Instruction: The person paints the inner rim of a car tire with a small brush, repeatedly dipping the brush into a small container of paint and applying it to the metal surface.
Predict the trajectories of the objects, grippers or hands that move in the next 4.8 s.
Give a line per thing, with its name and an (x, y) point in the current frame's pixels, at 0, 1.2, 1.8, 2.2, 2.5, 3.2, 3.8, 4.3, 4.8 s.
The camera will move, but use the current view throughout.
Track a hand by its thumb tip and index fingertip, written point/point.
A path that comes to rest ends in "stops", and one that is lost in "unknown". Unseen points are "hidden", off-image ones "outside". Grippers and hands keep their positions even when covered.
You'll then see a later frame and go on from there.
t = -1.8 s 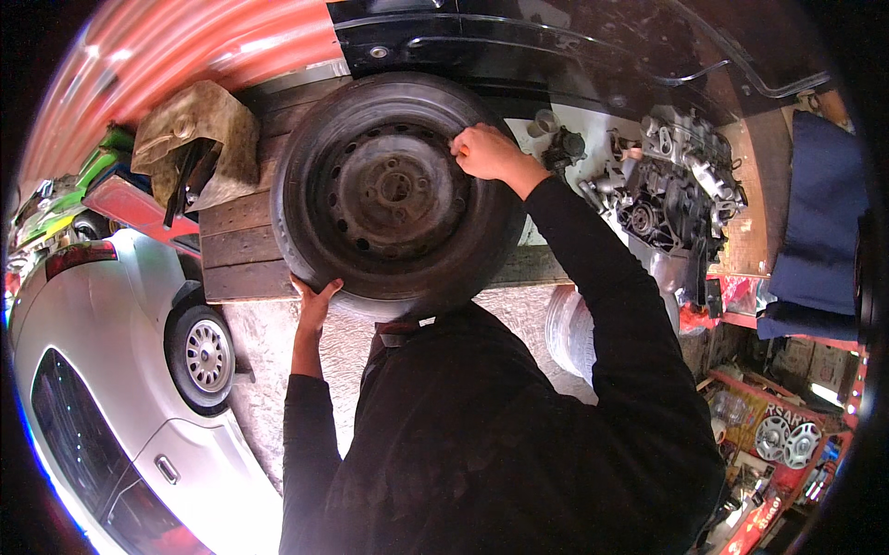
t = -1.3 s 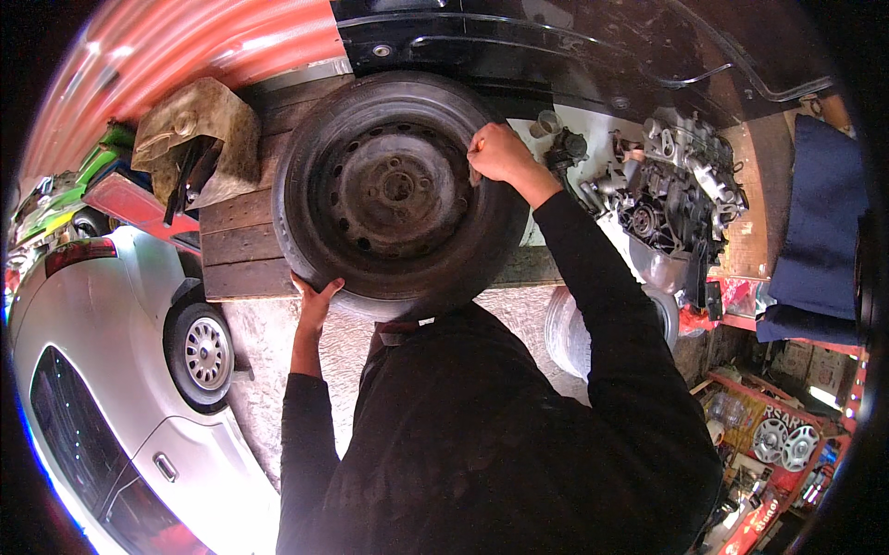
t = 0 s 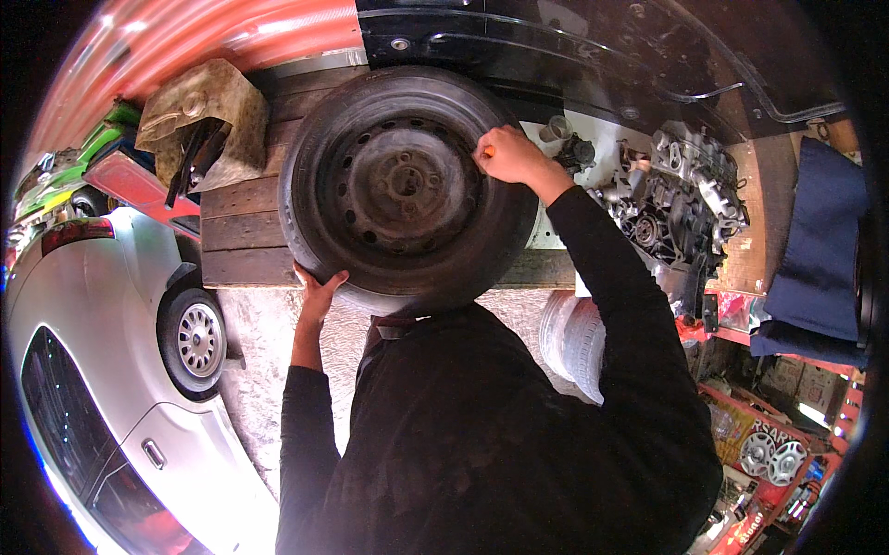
small paintbrush with orange handle: (485, 154) (480, 181) (483, 177) (466, 211) (451, 225) (479, 193) (473, 155) (469, 138) (478, 175)
right hand: (480, 157)/(479, 156) (475, 162)/(479, 160) (477, 166)/(478, 163) (462, 204)/(467, 200) (454, 219)/(456, 209) (475, 193)/(479, 188) (469, 150)/(470, 145) (467, 143)/(461, 142) (473, 176)/(474, 171)

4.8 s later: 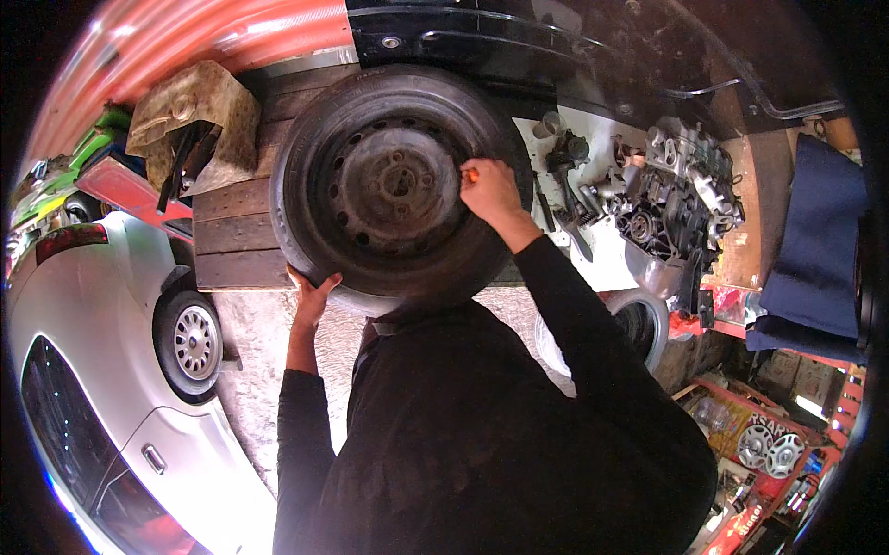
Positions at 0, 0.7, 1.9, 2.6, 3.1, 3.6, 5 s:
small paintbrush with orange handle: (469, 173) (504, 164) (442, 149) (381, 124) (330, 154) (365, 140) (398, 187)
right hand: (465, 175)/(465, 170) (498, 161)/(493, 159) (452, 162)/(439, 154) (386, 133)/(373, 132) (333, 160)/(324, 165) (360, 146)/(354, 148) (387, 191)/(385, 188)

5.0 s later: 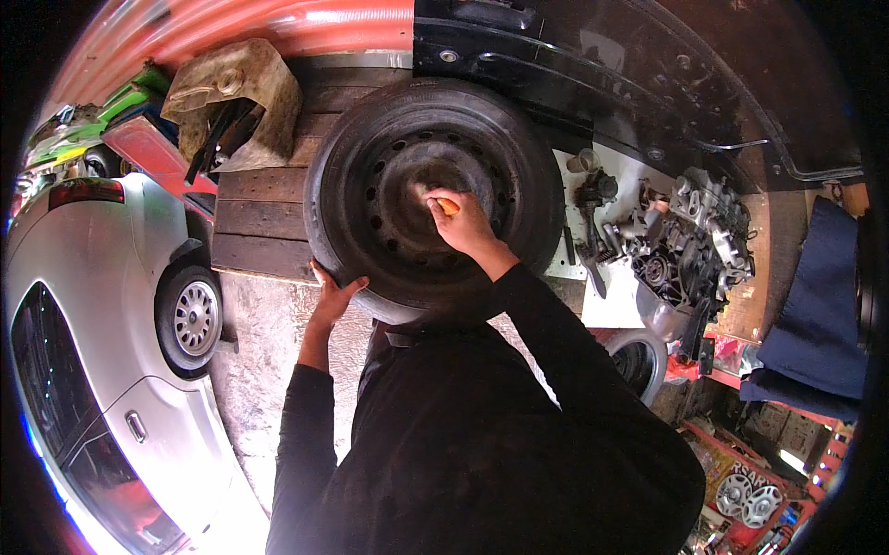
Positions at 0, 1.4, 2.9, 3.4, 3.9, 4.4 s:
small paintbrush with orange handle: (438, 200) (506, 204) (484, 208) (498, 199) (411, 250) (434, 258)
right hand: (426, 202)/(424, 199) (509, 201)/(508, 198) (475, 217)/(472, 209) (484, 197)/(487, 195) (419, 247)/(417, 240) (429, 268)/(427, 261)

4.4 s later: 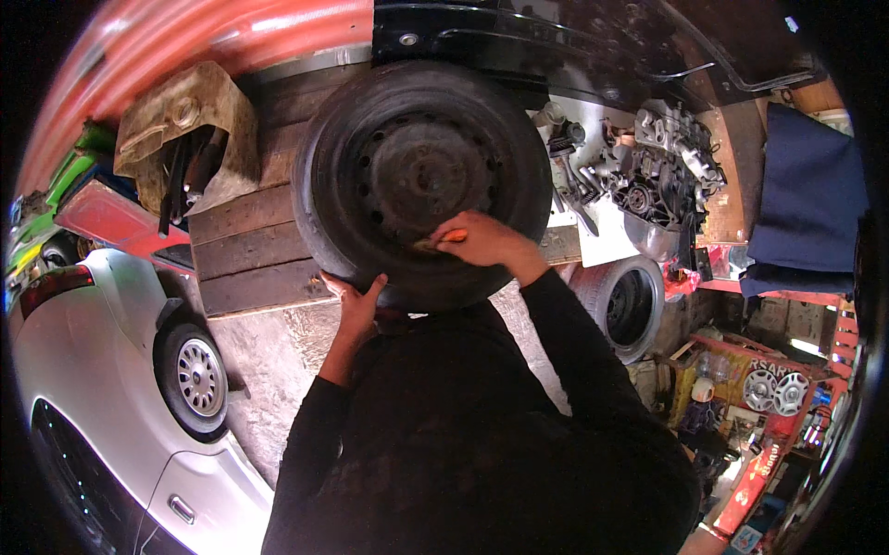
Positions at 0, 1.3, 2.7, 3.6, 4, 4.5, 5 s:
small paintbrush with orange handle: (442, 239) (482, 122) (469, 154) (437, 156) (423, 172) (424, 175) (415, 191)
left hand: (387, 275)/(322, 272) (362, 281)/(303, 277) stops
right hand: (441, 249)/(436, 243) (476, 116)/(477, 117) (467, 162)/(463, 158) (434, 164)/(432, 161) (421, 174)/(418, 172) (422, 184)/(419, 179) (417, 194)/(414, 189)

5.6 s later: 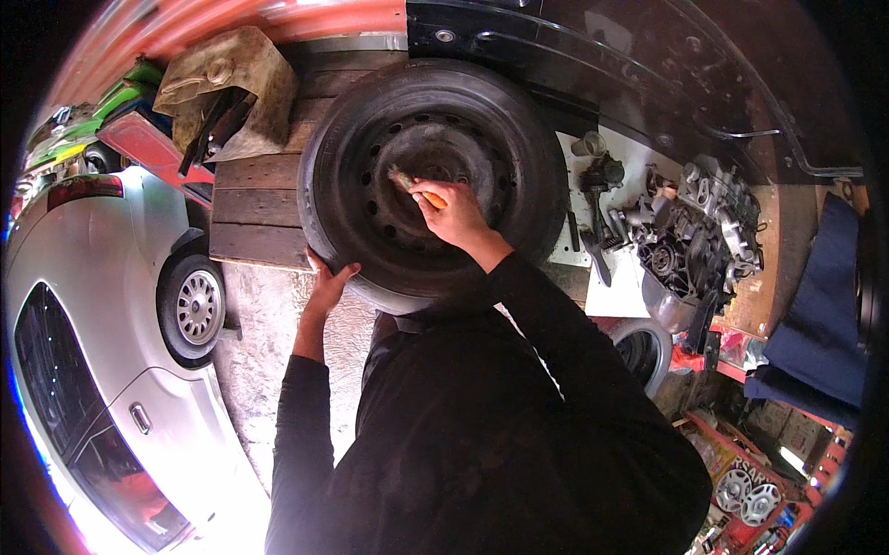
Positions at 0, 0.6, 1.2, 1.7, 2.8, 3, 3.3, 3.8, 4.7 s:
small paintbrush with orange handle: (417, 189) (421, 186) (449, 170) (430, 167) (474, 164) (455, 164) (447, 147) (424, 166) (533, 170)
right hand: (417, 194)/(416, 188) (419, 193)/(417, 188) (445, 175)/(445, 169) (424, 171)/(425, 168) (469, 175)/(463, 166) (455, 176)/(448, 166) (446, 156)/(439, 152) (415, 169)/(413, 167) (527, 175)/(523, 165)

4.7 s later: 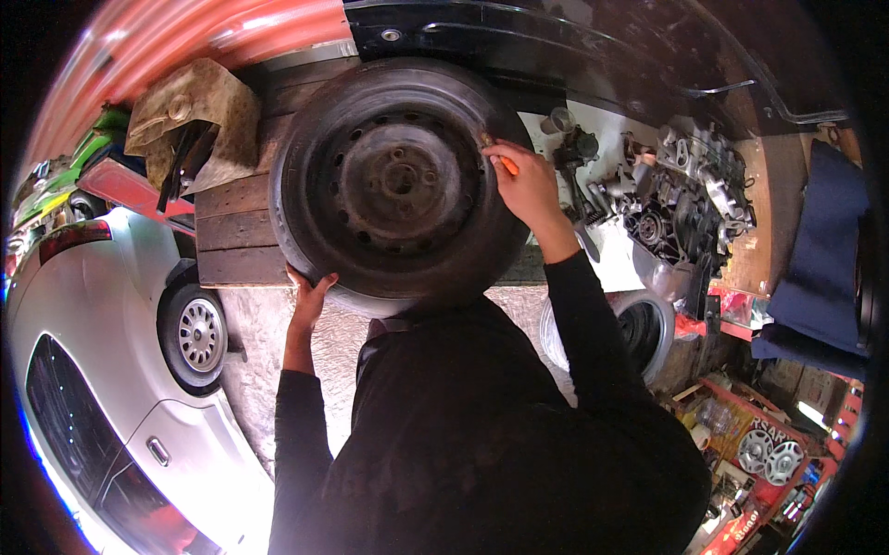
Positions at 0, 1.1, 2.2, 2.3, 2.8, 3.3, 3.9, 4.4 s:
small paintbrush with orange handle: (497, 154) (459, 224) (434, 298) (529, 281) (490, 318) (508, 303) (549, 215) (466, 264)
left hand: (335, 274)/(290, 257) (339, 269)/(294, 252) (306, 268)/(303, 251) (305, 267)/(302, 251) (297, 261)/(301, 252) (292, 242)/(282, 230) (283, 244)/(275, 232) (282, 255)/(265, 246)
right hand: (491, 160)/(486, 151) (464, 218)/(464, 213) (437, 301)/(434, 289) (519, 284)/(515, 270) (485, 325)/(482, 309) (506, 309)/(500, 298) (542, 219)/(539, 213) (468, 269)/(461, 262)

